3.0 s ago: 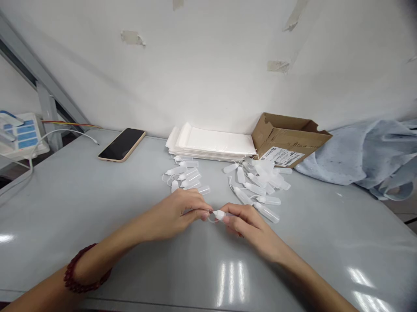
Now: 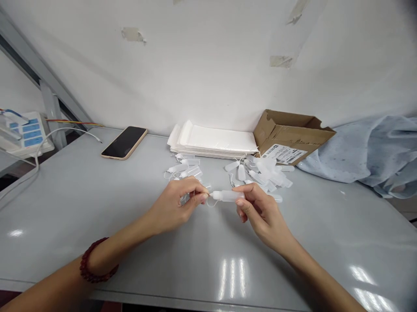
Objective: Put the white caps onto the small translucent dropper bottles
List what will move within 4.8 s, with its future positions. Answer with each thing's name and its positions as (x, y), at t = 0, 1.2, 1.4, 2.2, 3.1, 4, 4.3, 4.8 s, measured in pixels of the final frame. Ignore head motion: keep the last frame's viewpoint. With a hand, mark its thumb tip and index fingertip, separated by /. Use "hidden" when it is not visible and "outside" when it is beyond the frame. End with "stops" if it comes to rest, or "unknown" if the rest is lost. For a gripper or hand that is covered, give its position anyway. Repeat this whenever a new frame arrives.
small translucent dropper bottle: (228, 196) (227, 195) (225, 197) (193, 166) stops
small translucent dropper bottle: hidden hidden hidden (243, 193) (244, 192) (229, 204) stops
left hand: (206, 193)/(207, 204) (203, 191)/(203, 199) (202, 194)/(201, 203) (181, 171)/(180, 178) (187, 177)/(186, 185) (204, 190)/(205, 196) (206, 194)/(207, 201) (206, 195)/(206, 203)
right hand: (238, 198)/(233, 197) (236, 199)/(231, 197) (233, 199)/(229, 200) (243, 190)/(243, 185) (241, 193)/(241, 191) (227, 208)/(223, 202) stops

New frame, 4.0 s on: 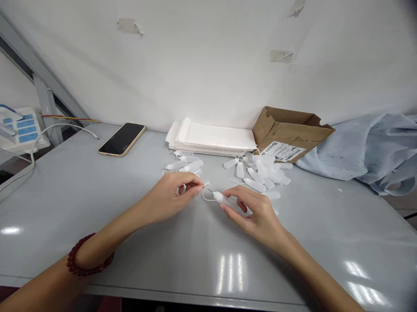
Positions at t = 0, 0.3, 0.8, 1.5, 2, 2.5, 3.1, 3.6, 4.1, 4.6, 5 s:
left hand: (202, 186)/(204, 193) (205, 190)/(206, 198) (204, 191)/(204, 200) (205, 196)/(206, 205) (204, 197)/(206, 206) (206, 194)/(205, 204) (207, 192)/(204, 202) (204, 196)/(202, 207) (206, 200)/(206, 210) (207, 197)/(205, 206) (205, 200)/(202, 212)

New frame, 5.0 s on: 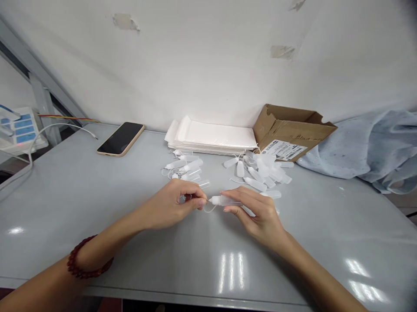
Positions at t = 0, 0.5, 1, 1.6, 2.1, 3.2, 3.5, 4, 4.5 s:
small translucent dropper bottle: (225, 200) (227, 195) (201, 176) (192, 165) stops
small translucent dropper bottle: (256, 184) (256, 184) (256, 184) (256, 184) (244, 182) (225, 194) stops
left hand: (205, 199)/(202, 212) (206, 199)/(207, 202) (186, 178)/(184, 185) (174, 175)/(162, 186) (202, 185)/(200, 190) (205, 187)/(204, 204) stops
right hand: (227, 206)/(220, 196) (230, 201)/(225, 190) (249, 182)/(246, 176) (259, 185)/(251, 182) (244, 185)/(239, 176) (233, 199)/(220, 190) (231, 199)/(220, 191) stops

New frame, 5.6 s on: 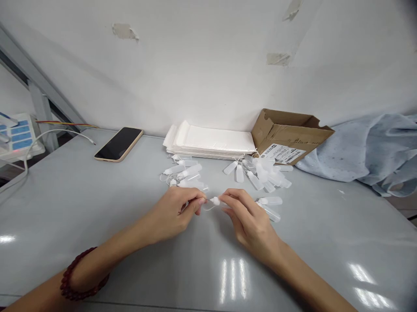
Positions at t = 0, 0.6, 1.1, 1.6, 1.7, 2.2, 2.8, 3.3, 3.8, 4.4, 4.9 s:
small translucent dropper bottle: (224, 204) (224, 207) (225, 203) (225, 204) (226, 201) (224, 204) (223, 206) (223, 205) (225, 201) (222, 210) (187, 158)
left hand: (202, 199)/(202, 213) (204, 202)/(202, 218) (204, 199)/(206, 206) (203, 199)/(205, 208) (203, 198)/(204, 206) (203, 200)/(205, 209) (201, 205)/(204, 214) (201, 206)/(203, 214) (203, 195)/(204, 207) (205, 206)/(202, 220) (174, 161)/(171, 171)
right hand: (232, 207)/(218, 200) (233, 209)/(216, 204) (235, 206)/(219, 199) (235, 208)/(218, 200) (238, 205)/(220, 198) (237, 208)/(220, 202) (235, 209)/(221, 204) (236, 211)/(220, 205) (235, 206)/(221, 200) (232, 214)/(216, 208) (235, 195)/(230, 182)

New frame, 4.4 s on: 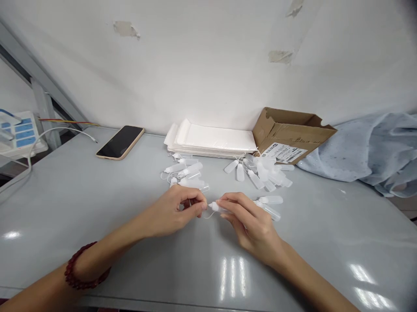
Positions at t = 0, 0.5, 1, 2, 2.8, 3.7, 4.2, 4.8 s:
small translucent dropper bottle: (222, 208) (188, 156) (187, 162) stops
small translucent dropper bottle: (240, 172) (240, 172) (240, 171) (234, 186) (233, 191) (231, 190) (230, 193) (226, 200)
left hand: (205, 204)/(202, 218) (174, 159)/(172, 170) (170, 164)/(168, 173) (200, 188)/(203, 182) (207, 193)/(206, 201) (206, 193)/(206, 201) (205, 194)/(204, 203) (203, 198)/(203, 209)
right hand: (232, 212)/(216, 206) (235, 193)/(231, 180) (239, 184)/(237, 176) (239, 187)/(237, 183) (239, 189)/(235, 188) (238, 190)/(234, 190) (233, 194)/(230, 192) (227, 202)/(224, 199)

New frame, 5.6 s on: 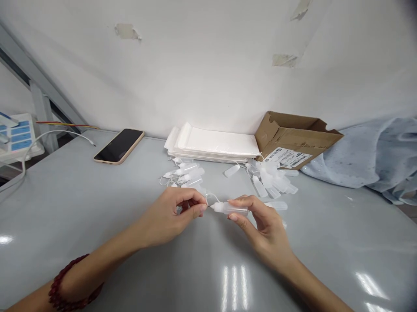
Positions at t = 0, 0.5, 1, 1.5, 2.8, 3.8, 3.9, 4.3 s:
small translucent dropper bottle: (230, 208) (229, 209) (198, 182) (203, 180) stops
small translucent dropper bottle: (276, 205) (276, 205) (273, 205) (271, 205) (243, 208) (238, 214) stops
left hand: (206, 204)/(203, 216) (207, 209)/(204, 220) (184, 179)/(181, 189) (184, 177)/(180, 187) (214, 217)/(215, 214) (216, 206)/(216, 219) (216, 206)/(216, 219) (216, 206)/(213, 222)
right hand: (231, 213)/(227, 206) (229, 215)/(224, 209) (250, 205)/(247, 196) (267, 218)/(263, 209) (241, 208)/(233, 205) (238, 220)/(225, 207) stops

